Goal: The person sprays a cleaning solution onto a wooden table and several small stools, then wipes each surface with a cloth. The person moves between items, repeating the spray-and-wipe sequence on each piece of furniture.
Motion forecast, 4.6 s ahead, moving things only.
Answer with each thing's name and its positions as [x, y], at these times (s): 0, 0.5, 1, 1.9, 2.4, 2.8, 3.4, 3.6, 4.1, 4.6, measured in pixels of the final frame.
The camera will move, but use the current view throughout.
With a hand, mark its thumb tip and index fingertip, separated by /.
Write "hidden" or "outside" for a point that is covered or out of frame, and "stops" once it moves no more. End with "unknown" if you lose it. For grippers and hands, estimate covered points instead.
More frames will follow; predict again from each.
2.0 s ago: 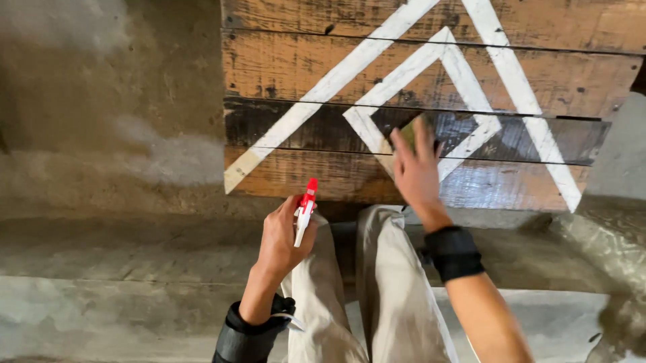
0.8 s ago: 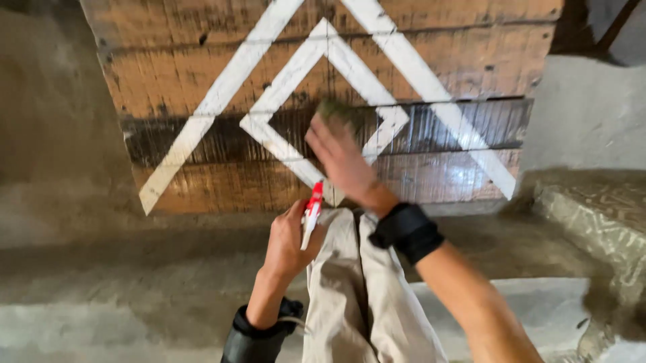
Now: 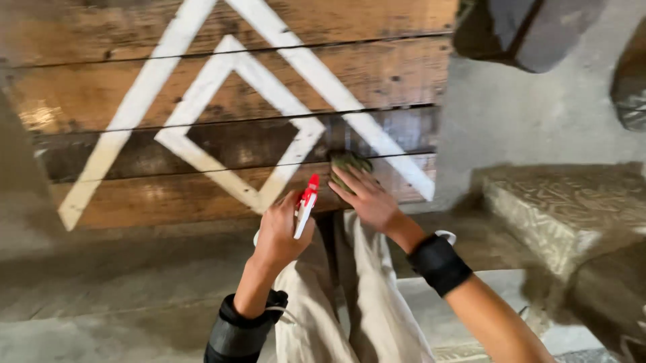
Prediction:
white spray bottle with red nozzle: [305, 209] [402, 203] [379, 221] [355, 236] [302, 228] [265, 228] [257, 233] [237, 241] [176, 235] [109, 254]
olive green and black cloth: [349, 168] [475, 114] [453, 147] [453, 172] [351, 194] [329, 168] [370, 179] [346, 148] [306, 191] [164, 219]
left hand: [308, 216]/[303, 199] [406, 213]/[400, 197] [383, 232]/[375, 216] [361, 249]/[354, 236] [303, 239]/[301, 216] [266, 238]/[265, 214] [257, 241]/[257, 228] [241, 254]/[238, 230] [181, 246]/[182, 229] [116, 264]/[108, 247]
right hand: [355, 199]/[334, 182] [451, 142]/[460, 111] [441, 171]/[427, 153] [442, 187]/[462, 157] [340, 223]/[337, 186] [316, 177]/[329, 149] [363, 192]/[374, 169] [334, 163]/[347, 137] [308, 206]/[309, 175] [201, 232]/[172, 211]

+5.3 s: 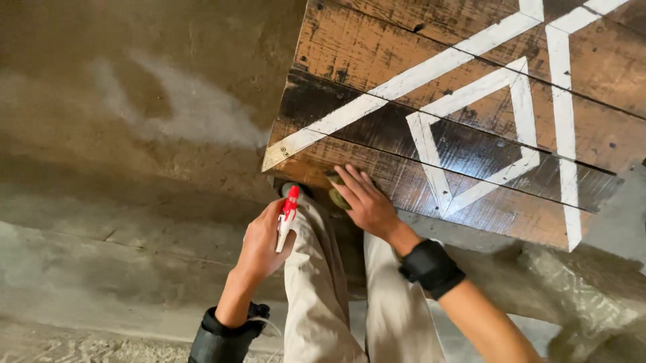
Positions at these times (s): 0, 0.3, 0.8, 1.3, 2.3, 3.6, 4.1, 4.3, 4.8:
white spray bottle with red nozzle: [286, 220] [272, 222] [285, 217] [253, 200] [323, 87] [409, 116] [397, 144] [415, 141] [425, 132]
olive green and black cloth: [341, 190] [372, 130] [369, 207] [308, 103] [333, 14] outside [356, 9] outside [361, 27]
left hand: [292, 233]/[288, 201] [280, 234]/[276, 198] [291, 228]/[286, 200] [261, 210]/[254, 181] [365, 106]/[340, 55] outside [341, 17]/[379, 17] outside outside/[382, 33]
right hand: [346, 207]/[335, 181] [365, 147]/[373, 116] [378, 217]/[363, 200] [313, 119]/[309, 87] [340, 139]/[349, 50] [390, 125]/[407, 99] [378, 149]/[401, 124] [398, 145]/[423, 120] [412, 127]/[431, 115]

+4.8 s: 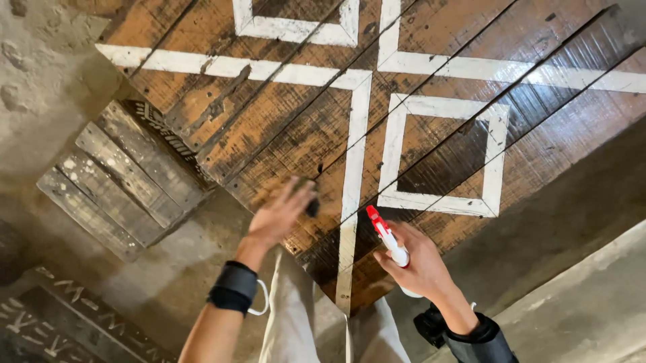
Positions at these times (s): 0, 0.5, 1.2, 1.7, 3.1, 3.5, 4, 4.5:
white spray bottle with red nozzle: [391, 243] [360, 216] [367, 221] [346, 215] [201, 141] [175, 102] [222, 144] outside
olive green and black cloth: [304, 198] [312, 144] [342, 169] [344, 162] [198, 100] [175, 9] [224, 86] [236, 197]
left hand: [278, 209]/[315, 192] [304, 154]/[324, 133] [322, 181]/[345, 182] [324, 166]/[351, 171] [171, 110]/[195, 102] [153, 40]/[176, 11] [198, 120]/[222, 106] [230, 169]/[246, 158]
right hand: [379, 254]/[383, 225] [352, 232]/[356, 209] [354, 235]/[369, 205] [331, 231]/[343, 199] [194, 159]/[208, 128] [167, 120]/[176, 90] [215, 168]/[223, 134] outside

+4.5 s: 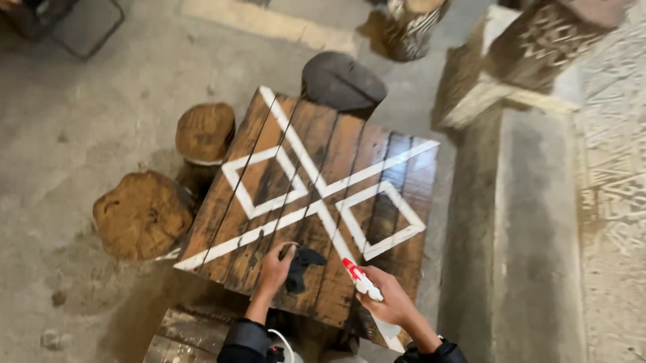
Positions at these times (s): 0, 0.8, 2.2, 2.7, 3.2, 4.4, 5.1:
white spray bottle with red nozzle: [363, 282] [459, 328] outside outside outside outside outside
olive green and black cloth: [300, 265] [355, 272] [523, 276] [572, 254] [529, 153] outside outside
left hand: [295, 248]/[297, 244] [352, 242]/[358, 238] [536, 271]/[526, 263] [585, 249]/[571, 238] [533, 148]/[528, 138] outside outside
right hand: [362, 295]/[356, 275] [453, 324]/[444, 304] outside/[641, 359] outside [645, 198]/[634, 180] outside outside

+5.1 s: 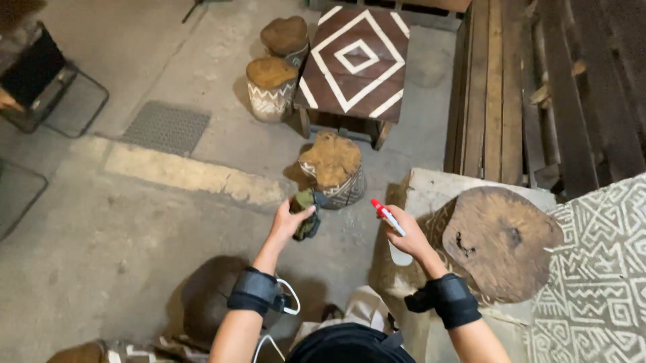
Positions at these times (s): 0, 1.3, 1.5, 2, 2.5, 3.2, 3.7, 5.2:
white spray bottle with red nozzle: [392, 225] [356, 88] [334, 93] [298, 120] [300, 148] [312, 157] [312, 152] [315, 138]
olive green and black cloth: [306, 212] [330, 70] [325, 68] [311, 97] [322, 124] [329, 164] [349, 154] [331, 129]
left hand: [313, 205]/[308, 196] [334, 62]/[337, 67] [329, 65]/[335, 67] [309, 97]/[320, 92] [317, 126]/[328, 120] [321, 162]/[330, 167] [343, 150]/[351, 155] [323, 128]/[334, 128]
right hand: [390, 226]/[382, 213] [352, 90]/[358, 79] [331, 93]/[339, 85] [294, 119]/[305, 114] [297, 147]/[305, 146] [309, 156]/[317, 156] [310, 152]/[318, 151] [314, 139]/[322, 138]

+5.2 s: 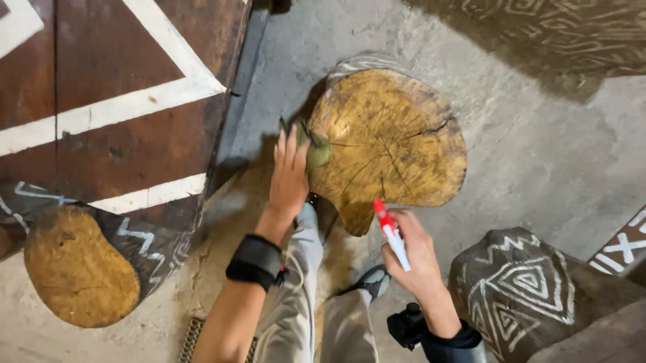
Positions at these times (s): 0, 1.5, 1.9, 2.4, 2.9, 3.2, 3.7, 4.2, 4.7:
white spray bottle with red nozzle: [392, 237] [456, 252] [443, 246] [443, 305] [466, 291] [464, 246] [432, 247] outside outside
olive green and black cloth: [306, 146] [439, 123] [320, 125] [368, 208] [438, 185] [473, 144] [316, 134] [436, 300] outside
left hand: [300, 167]/[307, 139] [425, 127]/[456, 108] [306, 128]/[315, 97] [355, 223]/[371, 200] [427, 203]/[451, 183] [468, 152]/[491, 130] [298, 137]/[306, 106] [434, 296]/[444, 272] outside
right hand: [392, 240]/[389, 211] [451, 260]/[456, 233] [437, 249]/[439, 222] [440, 306]/[437, 283] [460, 296]/[459, 271] [459, 253]/[459, 225] [425, 255]/[419, 227] outside outside

